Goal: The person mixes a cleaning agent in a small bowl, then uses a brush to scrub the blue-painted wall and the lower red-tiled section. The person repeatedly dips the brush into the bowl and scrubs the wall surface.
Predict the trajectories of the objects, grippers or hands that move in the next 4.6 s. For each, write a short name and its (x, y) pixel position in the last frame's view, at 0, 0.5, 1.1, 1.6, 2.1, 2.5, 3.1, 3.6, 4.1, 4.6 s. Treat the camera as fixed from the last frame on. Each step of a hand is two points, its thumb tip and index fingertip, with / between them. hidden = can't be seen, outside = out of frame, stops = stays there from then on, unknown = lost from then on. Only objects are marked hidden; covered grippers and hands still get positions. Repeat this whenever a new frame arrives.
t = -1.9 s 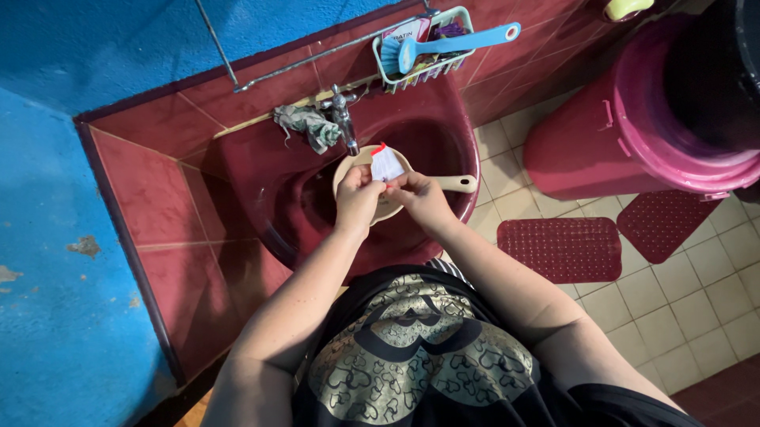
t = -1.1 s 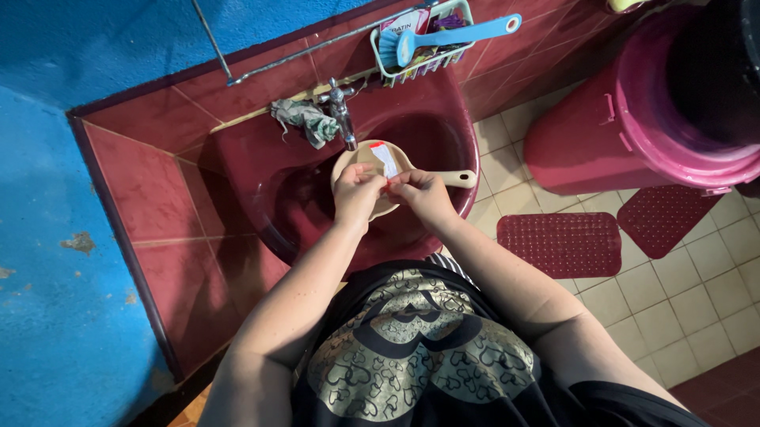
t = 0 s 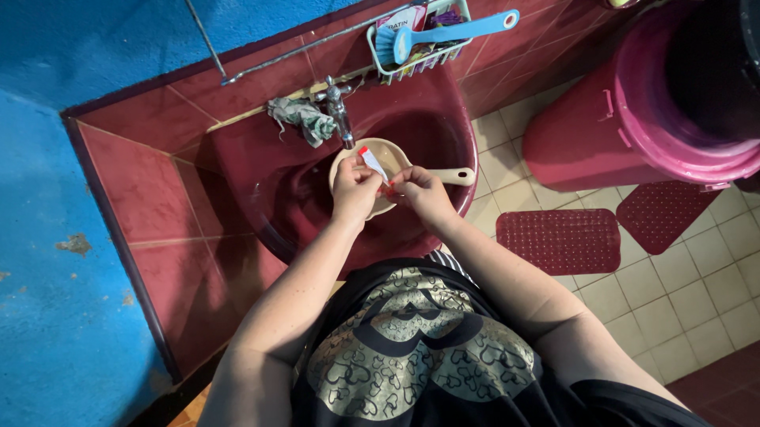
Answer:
red and white detergent sachet: (374, 167) (377, 170) (386, 174) (375, 172) (386, 182) (380, 177) (381, 189) (385, 187) (387, 176) (382, 184)
left hand: (378, 174)/(365, 159) (386, 181)/(376, 167) (389, 184)/(383, 173) (389, 183)/(380, 177) (384, 183)/(385, 182) (379, 178)/(373, 182) (373, 182)/(375, 181) (374, 172)/(378, 172) (375, 173)/(377, 168) (377, 185)/(376, 186)
right hand: (396, 183)/(393, 180) (397, 180)/(396, 181) (398, 181)/(400, 173) (394, 182)/(390, 170) (393, 177)/(390, 171) (387, 174)/(384, 168) (387, 189)/(386, 182) (395, 167)/(384, 170) (404, 164)/(394, 168) (389, 188)/(389, 185)

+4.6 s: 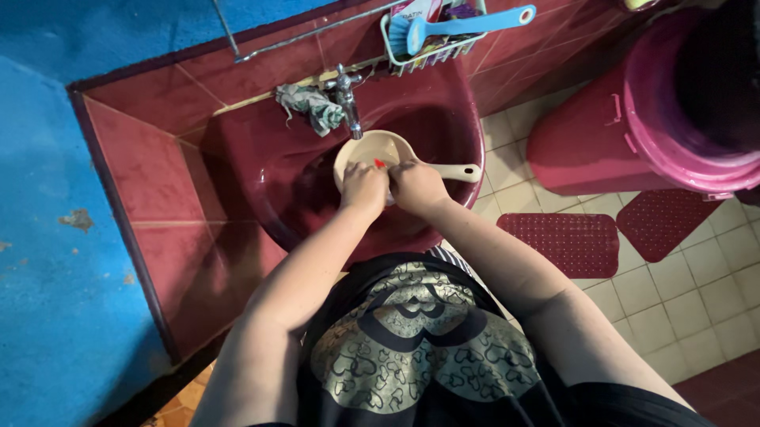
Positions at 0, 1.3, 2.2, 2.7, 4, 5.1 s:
red and white detergent sachet: (386, 178) (404, 176) (391, 185) (389, 184) (389, 184) (387, 177)
left hand: (380, 179)/(379, 180) (394, 173)/(391, 176) (374, 173)/(375, 172) (376, 162)/(377, 167) (384, 156)/(382, 158) (377, 155)/(380, 151)
right hand: (393, 182)/(393, 179) (412, 170)/(396, 163) (395, 164)/(395, 155) (393, 168)/(391, 159) (396, 153)/(386, 155) (397, 150)/(386, 153)

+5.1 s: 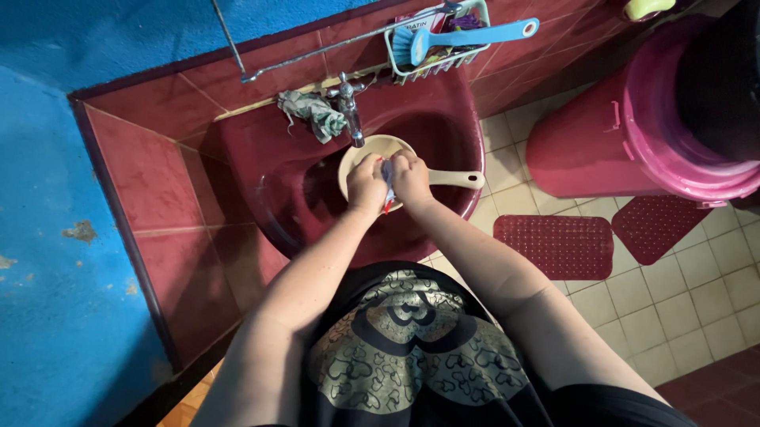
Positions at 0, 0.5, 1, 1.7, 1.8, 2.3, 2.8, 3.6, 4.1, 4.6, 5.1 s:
red and white detergent sachet: (388, 184) (387, 178) (379, 185) (373, 164) (369, 168) (374, 173) (377, 172) (374, 174) (386, 184) (378, 169) (387, 176)
left hand: (379, 162)/(382, 158) (356, 154)/(359, 152) (350, 162)/(343, 156) (394, 195)/(389, 168) (391, 192)/(388, 164) (374, 174)/(368, 174) (373, 174)/(374, 167) (367, 169)/(364, 176) (380, 159)/(384, 151) (359, 169)/(359, 166) (379, 188)/(377, 162)
right hand: (399, 157)/(388, 161) (414, 157)/(405, 163) (399, 165)/(396, 139) (409, 201)/(402, 200) (412, 203)/(404, 202) (410, 205)/(400, 206) (388, 187)/(386, 149) (376, 183)/(374, 162) (390, 173)/(387, 164) (400, 160)/(402, 162) (400, 178)/(397, 166)

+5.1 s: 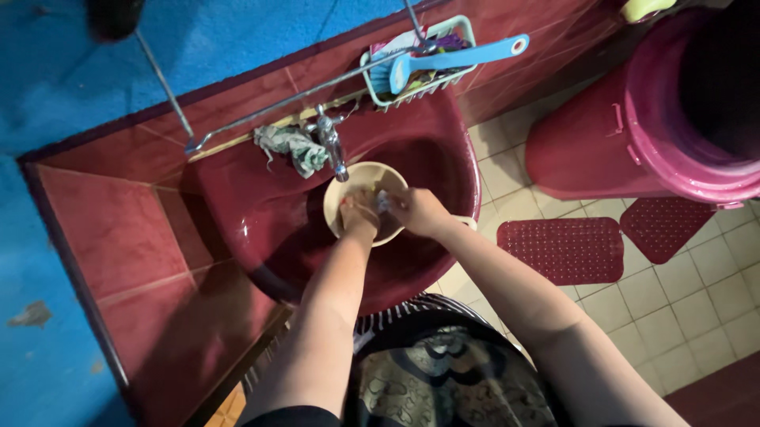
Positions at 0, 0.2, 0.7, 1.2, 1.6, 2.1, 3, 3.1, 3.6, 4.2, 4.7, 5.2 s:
red and white detergent sachet: (379, 202) (380, 196) (374, 202) (371, 204) (383, 201) (370, 197) (392, 193) (394, 192) (380, 189) (368, 194) (367, 208) (374, 197)
left hand: (372, 212)/(369, 184) (371, 205)/(370, 190) (357, 198)/(353, 193) (371, 201)/(368, 189) (376, 201)/(382, 196) (350, 196)/(355, 180) (367, 212)/(384, 183) (373, 211)/(389, 184) (351, 197)/(362, 178) (332, 209)/(353, 201) (355, 224)/(346, 198) (370, 211)/(362, 182)
right hand: (390, 207)/(387, 194) (403, 205)/(396, 195) (392, 200)/(393, 187) (382, 206)/(380, 191) (391, 209)/(390, 176) (386, 196)/(386, 182) (403, 187)/(394, 167) (397, 191)/(396, 172) (400, 173)/(392, 167) (393, 172)/(380, 167) (380, 192)/(376, 192) (397, 178)/(389, 176)

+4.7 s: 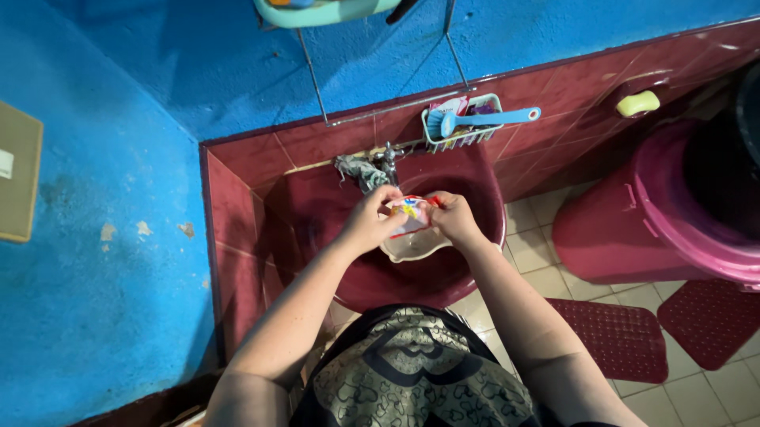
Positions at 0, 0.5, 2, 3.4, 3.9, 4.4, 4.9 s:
red and white detergent sachet: (411, 215) (418, 206) (177, 376) hidden hidden hidden hidden
clear plastic bottle: hidden hidden (141, 411) (380, 287) (397, 275) (399, 276) (401, 280)
left hand: (403, 217)/(399, 197) (416, 209)/(411, 189) (159, 406)/outside (374, 268)/(340, 237) (401, 266)/(377, 242) (402, 260)/(386, 249) (401, 266)/(382, 249)
right hand: (423, 205)/(419, 205) (437, 192)/(432, 191) (304, 340)/(302, 343) (384, 279)/(367, 284) (410, 259)/(389, 274) (414, 256)/(391, 270) (413, 263)/(392, 277)

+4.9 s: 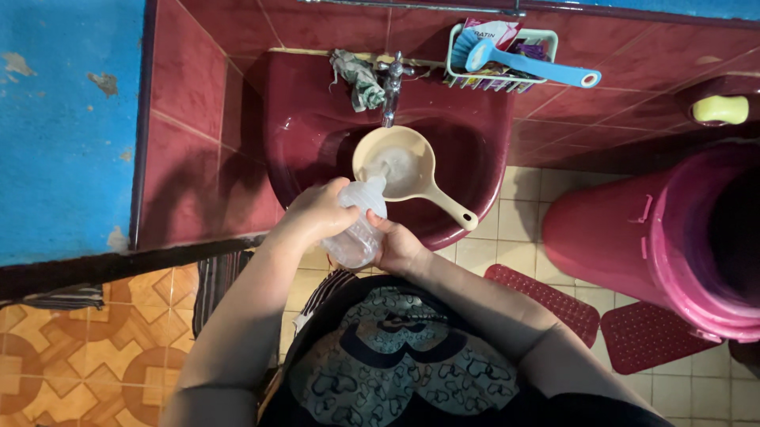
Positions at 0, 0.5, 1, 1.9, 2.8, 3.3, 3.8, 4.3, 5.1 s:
clear plastic bottle: (355, 222) (355, 229) (319, 159) (316, 59) (337, 63) stops
crumpled gray-green rag: (357, 81) (357, 81) (357, 81) (333, 104) (503, 102) (482, 161) (379, 177) (297, 142) (313, 151)
left hand: (356, 210)/(346, 182) (348, 240)/(325, 198) (327, 176)/(307, 129) (330, 81)/(303, 35) (365, 176)/(342, 146) (479, 155)/(480, 135) (398, 181)/(381, 168) (292, 114)/(311, 128) (310, 123)/(318, 131)
right hand: (372, 210)/(350, 214) (366, 227)/(349, 231) (332, 190)/(342, 142) (356, 133)/(333, 102) (485, 140)/(494, 109) (480, 177)/(490, 153) (395, 136)/(367, 142) (334, 127)/(309, 130) (316, 174)/(319, 144)

